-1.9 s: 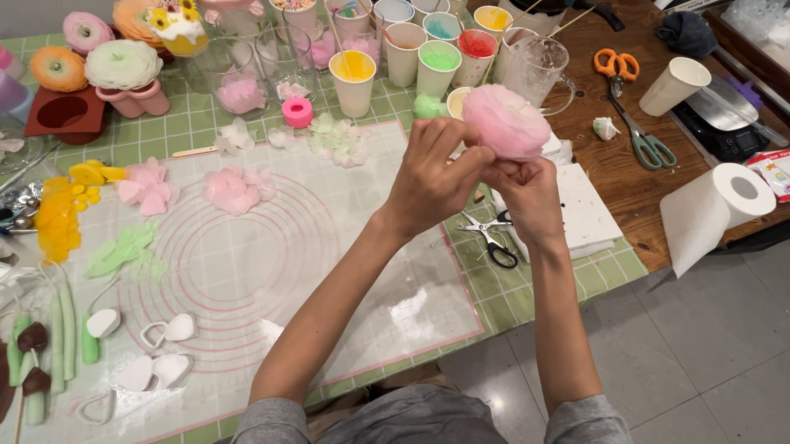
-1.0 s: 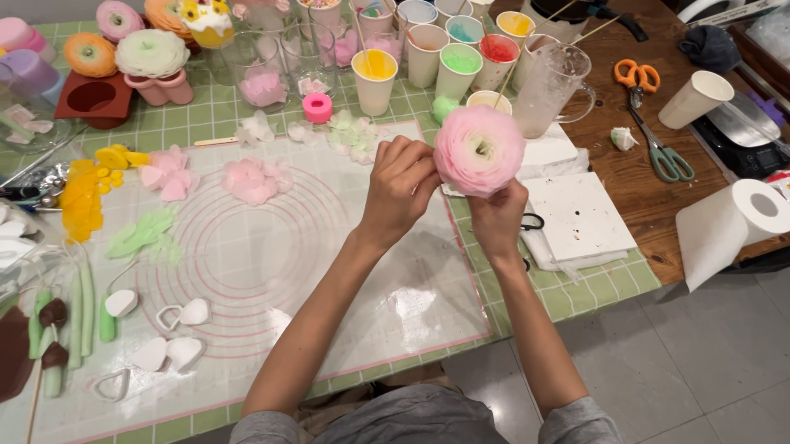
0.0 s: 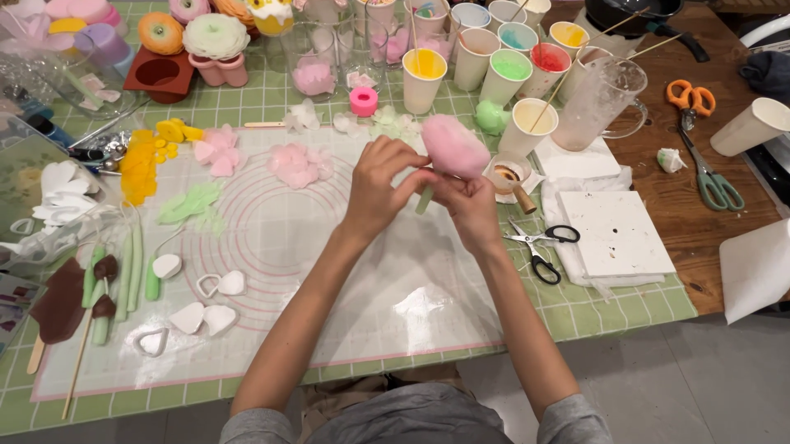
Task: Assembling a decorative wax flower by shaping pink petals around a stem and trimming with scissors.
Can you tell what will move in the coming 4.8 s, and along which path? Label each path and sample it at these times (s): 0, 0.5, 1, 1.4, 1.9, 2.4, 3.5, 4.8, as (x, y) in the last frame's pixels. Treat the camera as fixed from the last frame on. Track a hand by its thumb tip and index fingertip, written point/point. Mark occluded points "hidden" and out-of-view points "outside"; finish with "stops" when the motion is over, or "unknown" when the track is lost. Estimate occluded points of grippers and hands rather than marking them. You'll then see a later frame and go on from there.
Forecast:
pink wax flower with green stem: (453, 148) (440, 152) (430, 150) (403, 146) (365, 144) (359, 138) (388, 130) (404, 122)
left hand: (429, 177)/(423, 164) (431, 174)/(412, 171) (416, 165)/(396, 170) (391, 169)/(370, 172) (357, 167)/(323, 168) (355, 162)/(319, 162) (375, 157)/(345, 156) (385, 159)/(356, 139)
right hand: (437, 178)/(432, 170) (440, 183)/(423, 181) (434, 178)/(414, 179) (410, 175)/(390, 180) (373, 172)/(355, 178) (366, 170)/(351, 173) (380, 169)/(376, 150) (389, 168)/(390, 147)

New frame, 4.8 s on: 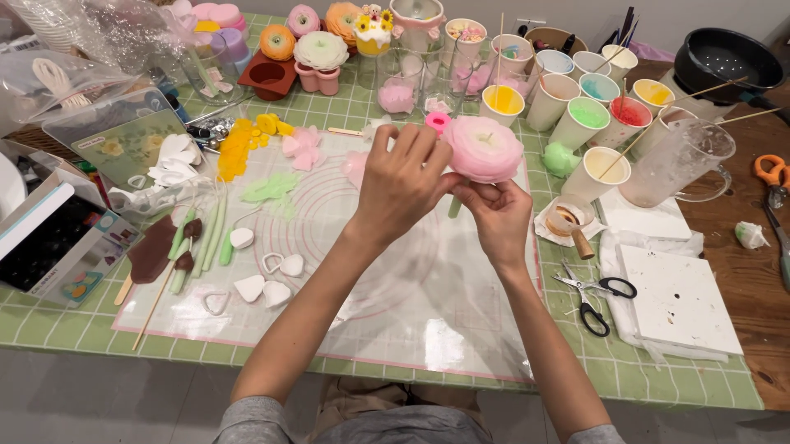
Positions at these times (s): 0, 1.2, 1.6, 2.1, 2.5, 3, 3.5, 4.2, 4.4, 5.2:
pink wax flower with green stem: (483, 149) (455, 204) (468, 196) (453, 197) (429, 196) (349, 98) (264, 49) (265, 66) stops
left hand: (460, 178)/(440, 155) (385, 176)/(389, 177) (391, 160)/(400, 176) (438, 177)/(432, 146) (420, 193)/(408, 150) (336, 91)/(328, 74) (265, 44)/(247, 2) (263, 60)/(255, 29) (267, 60)/(255, 30) (265, 67)/(244, 37)
right hand: (458, 189)/(463, 171) (453, 212)/(455, 201) (463, 202)/(469, 193) (455, 202)/(458, 189) (429, 210)/(426, 195) (413, 153)/(415, 126) (453, 199)/(447, 191) (440, 214)/(433, 212) (437, 213)/(430, 209) (464, 209)/(457, 222)

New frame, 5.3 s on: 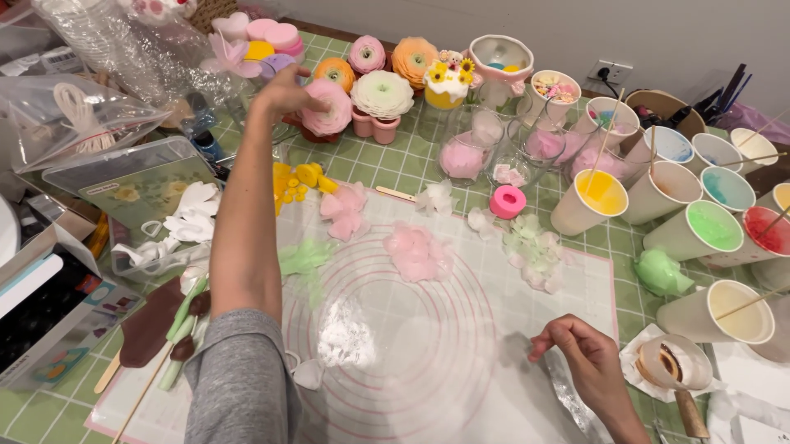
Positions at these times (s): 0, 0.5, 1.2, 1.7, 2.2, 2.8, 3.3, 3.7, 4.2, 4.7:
pink wax flower with green stem: (325, 107) (323, 117) (335, 130) stops
left hand: (327, 109)/(308, 72) (319, 106)/(310, 80) (345, 86)/(329, 75) (694, 381)/(689, 377) outside outside (776, 438)/outside (721, 402)/outside outside outside
right hand: (557, 328)/(543, 339) (563, 341)/(549, 350) (595, 333)/(577, 359) (711, 407)/(688, 407) outside outside/(766, 443) outside outside/(769, 435) outside outside

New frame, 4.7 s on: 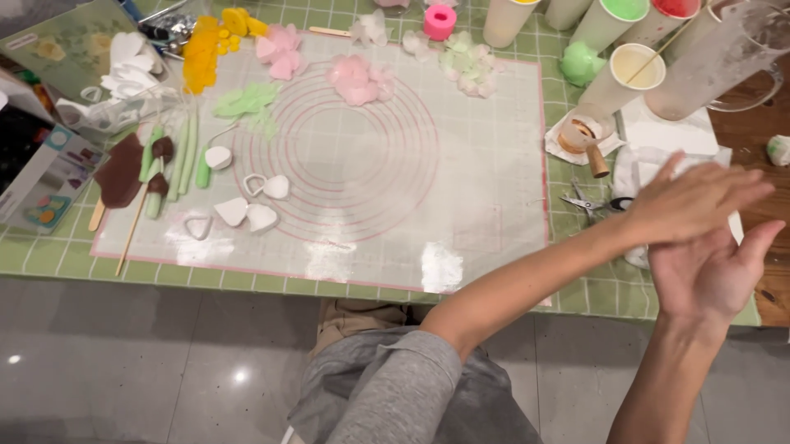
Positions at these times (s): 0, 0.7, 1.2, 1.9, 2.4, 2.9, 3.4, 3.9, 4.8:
left hand: (760, 200)/(771, 165) (769, 225)/(783, 192) (722, 142)/(711, 126) (680, 175)/(701, 188) (745, 215)/(742, 167) (703, 180)/(722, 200) (697, 219)/(696, 211) (679, 221)/(660, 199) (604, 183)/(623, 181)
right hand: (782, 224)/(722, 164) outside/(758, 167) (773, 170)/(768, 129) (692, 179)/(693, 159) (763, 195)/(743, 157) (736, 192)/(714, 160) (724, 191)/(704, 181) (693, 215)/(675, 209) (654, 190)/(640, 186)

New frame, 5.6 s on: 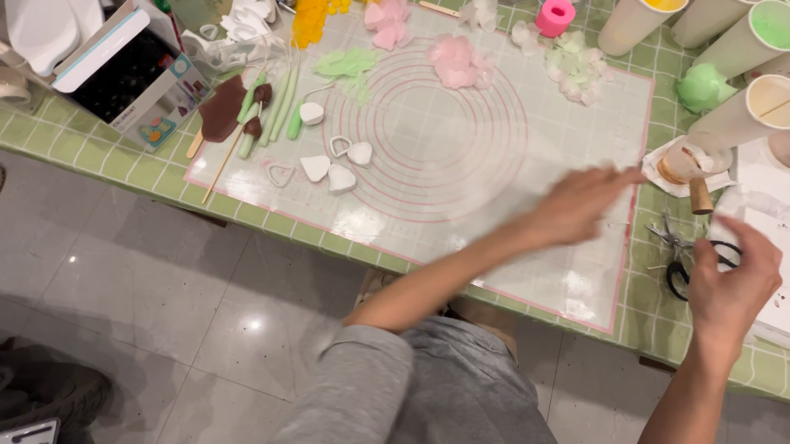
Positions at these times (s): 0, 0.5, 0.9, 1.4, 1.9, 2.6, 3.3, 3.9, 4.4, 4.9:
small white petal-shaped outline cutter: (342, 146) (342, 146) (316, 143) (438, 109) (433, 128) stops
left hand: (594, 212)/(642, 174) (315, 148)/(324, 135) (315, 153)/(319, 133) (439, 121)/(445, 96) (434, 137)/(436, 114) (429, 136)/(432, 114) (433, 133)/(426, 126) (434, 133)/(427, 118) (435, 132)/(436, 106) (433, 141)/(435, 117)
right hand: (711, 229)/(724, 218) (594, 188)/(595, 171) (581, 163)/(579, 153) (533, 124)/(531, 112) (460, 138)/(455, 122) (440, 134)/(442, 121) (441, 134)/(446, 119) (440, 134)/(447, 122) (477, 119)/(470, 103) (460, 140)/(455, 121)

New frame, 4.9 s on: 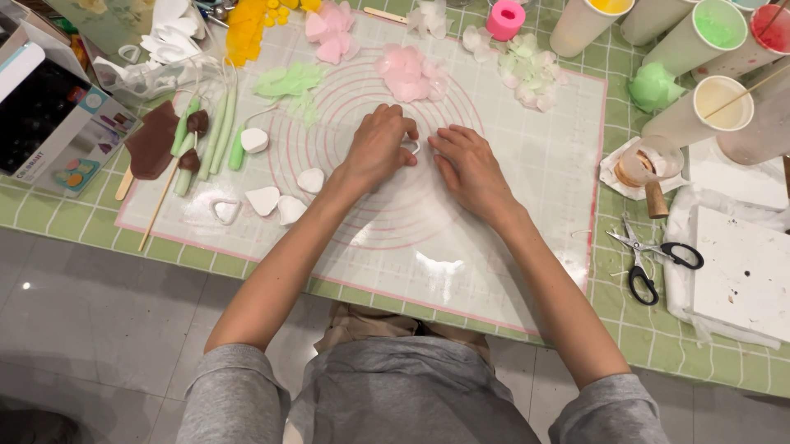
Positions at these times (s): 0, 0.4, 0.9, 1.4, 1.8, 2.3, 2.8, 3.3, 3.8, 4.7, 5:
small white petal-shaped outline cutter: (411, 147) (412, 147) (407, 149) (407, 152) (409, 153) (410, 151) (403, 123) (397, 146) (369, 146) (288, 146) (287, 158)
left hand: (411, 162)/(412, 138) (413, 164)/(413, 140) (410, 169)/(408, 140) (399, 164)/(410, 151) (404, 155)/(416, 144) (407, 159)/(415, 141) (401, 123)/(405, 104) (401, 146)/(401, 133) (371, 140)/(368, 129) (291, 135)/(298, 129) (299, 151)/(305, 154)
right hand: (439, 161)/(433, 142) (440, 161)/(433, 143) (441, 154)/(439, 137) (450, 142)/(448, 130) (437, 151)/(431, 139) (431, 165)/(428, 150) (419, 171)/(422, 145) (407, 161)/(404, 134) (381, 160)/(376, 135) (350, 149)/(340, 154) (332, 164)/(327, 165)

